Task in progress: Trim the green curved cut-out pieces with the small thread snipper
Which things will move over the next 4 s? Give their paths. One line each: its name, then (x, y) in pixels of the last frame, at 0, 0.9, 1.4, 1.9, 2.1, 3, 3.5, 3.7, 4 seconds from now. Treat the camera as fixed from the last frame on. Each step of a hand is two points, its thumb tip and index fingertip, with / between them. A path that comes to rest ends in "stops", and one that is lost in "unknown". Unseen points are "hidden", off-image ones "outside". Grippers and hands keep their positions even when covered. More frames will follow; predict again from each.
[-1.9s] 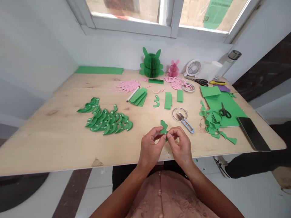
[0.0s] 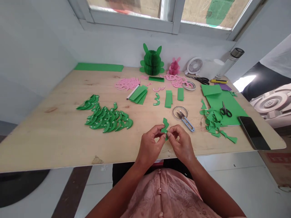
left hand: (166, 135)/(167, 127) (165, 137)/(166, 128) (164, 135)/(164, 128) (165, 134)/(164, 128) (165, 131)/(164, 131) (165, 128)/(162, 129) stops
right hand: (169, 134)/(168, 135) (169, 135)/(169, 136) (169, 133)/(169, 133) (168, 133)/(168, 135) (169, 133)/(169, 135) (184, 123)/(182, 123) (183, 112)/(182, 113) stops

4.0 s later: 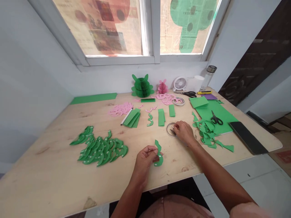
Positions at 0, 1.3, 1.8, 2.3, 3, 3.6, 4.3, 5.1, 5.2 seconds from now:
green wavy paper cut-out: (159, 153) (160, 155) (159, 160) (159, 160) (158, 162) stops
right hand: (176, 127)/(175, 129) (165, 142)/(166, 144) (163, 148)/(163, 151) (164, 150)/(164, 152) (164, 150)/(164, 153) stops

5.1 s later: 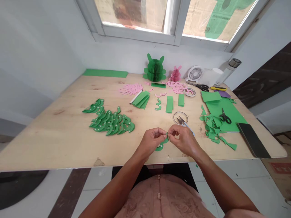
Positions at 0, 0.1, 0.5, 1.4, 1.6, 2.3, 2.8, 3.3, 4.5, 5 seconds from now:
green wavy paper cut-out: (162, 144) (162, 144) (163, 145) (165, 144) (166, 145) (172, 146) (165, 145) (147, 146) (152, 145) (162, 137)
left hand: (169, 136)/(167, 137) (169, 135)/(167, 137) (168, 135)/(167, 137) (171, 135)/(169, 138) (171, 137)/(170, 137) (167, 152)/(166, 148) (162, 152)/(159, 146) (143, 154)/(140, 146) (147, 152)/(147, 149) (85, 122)/(85, 117)
right hand: (170, 135)/(169, 138) (170, 135)/(169, 138) (170, 135)/(169, 137) (171, 134)/(170, 135) (172, 135)/(172, 136) (181, 136)/(180, 139) (178, 143)/(174, 144) (177, 143)/(174, 144) (150, 149)/(148, 149) (159, 139)/(158, 140)

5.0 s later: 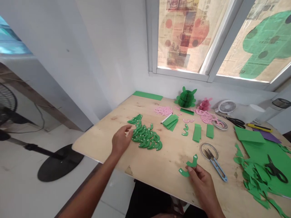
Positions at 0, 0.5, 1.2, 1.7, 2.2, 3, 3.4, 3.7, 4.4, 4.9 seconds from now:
green wavy paper cut-out: (189, 166) (187, 167) (187, 167) (187, 167) (179, 157) (188, 161) (198, 166) (201, 169) (199, 170) (198, 170)
small stack of green wavy cut-outs: (135, 120) (135, 120) (129, 122) (126, 125) (135, 130) (178, 162) (182, 166) (188, 168) (187, 167) (184, 163)
left hand: (132, 132)/(132, 128) (131, 124)/(133, 117) (128, 129)/(128, 121) (126, 128)/(122, 122) (132, 137)/(126, 126) (174, 174)/(175, 161) (180, 178)/(181, 164) (186, 180)/(189, 169) (185, 172)/(179, 160) (181, 166)/(177, 158)
right hand: (187, 167)/(184, 168) (186, 169)/(183, 169) (185, 169)/(182, 170) (186, 169)/(183, 171) (178, 160)/(180, 168) (189, 158)/(190, 165) (200, 163)/(201, 169) (203, 166)/(204, 173) (202, 168)/(202, 174) (202, 167)/(202, 170)

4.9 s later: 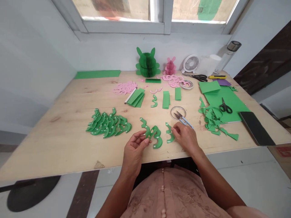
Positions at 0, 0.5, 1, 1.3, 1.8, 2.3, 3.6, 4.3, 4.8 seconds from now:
small stack of green wavy cut-outs: (154, 134) (152, 134) (148, 134) (141, 133) (133, 132) (137, 131) stops
left hand: (149, 139)/(145, 132) (150, 140)/(146, 133) (143, 140)/(140, 135) (135, 137)/(133, 133) (133, 137)/(128, 132) (134, 138)/(134, 135) (153, 142)/(155, 140) stops
right hand: (172, 129)/(173, 131) (159, 137)/(157, 141) (158, 139)/(154, 137) (158, 139)/(155, 137) (158, 138)/(155, 138) (158, 139)/(155, 138) (157, 134)/(159, 134) stops

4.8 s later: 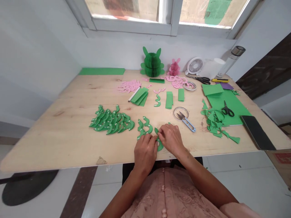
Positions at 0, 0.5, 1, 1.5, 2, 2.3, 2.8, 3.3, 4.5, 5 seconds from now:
green wavy paper cut-out: (159, 139) (161, 137) (164, 136) (162, 133) stops
left hand: (156, 141)/(158, 139) (158, 140)/(158, 134) (164, 137)/(163, 139) (162, 135)/(162, 137) stops
right hand: (160, 133)/(160, 134) (163, 131)/(164, 134) (166, 130)/(166, 132) (168, 135)/(167, 137) (165, 137)/(165, 137) (166, 136)/(166, 138) (167, 136)/(166, 138) (166, 137)/(165, 139) (167, 136)/(167, 138) (167, 137)/(163, 138)

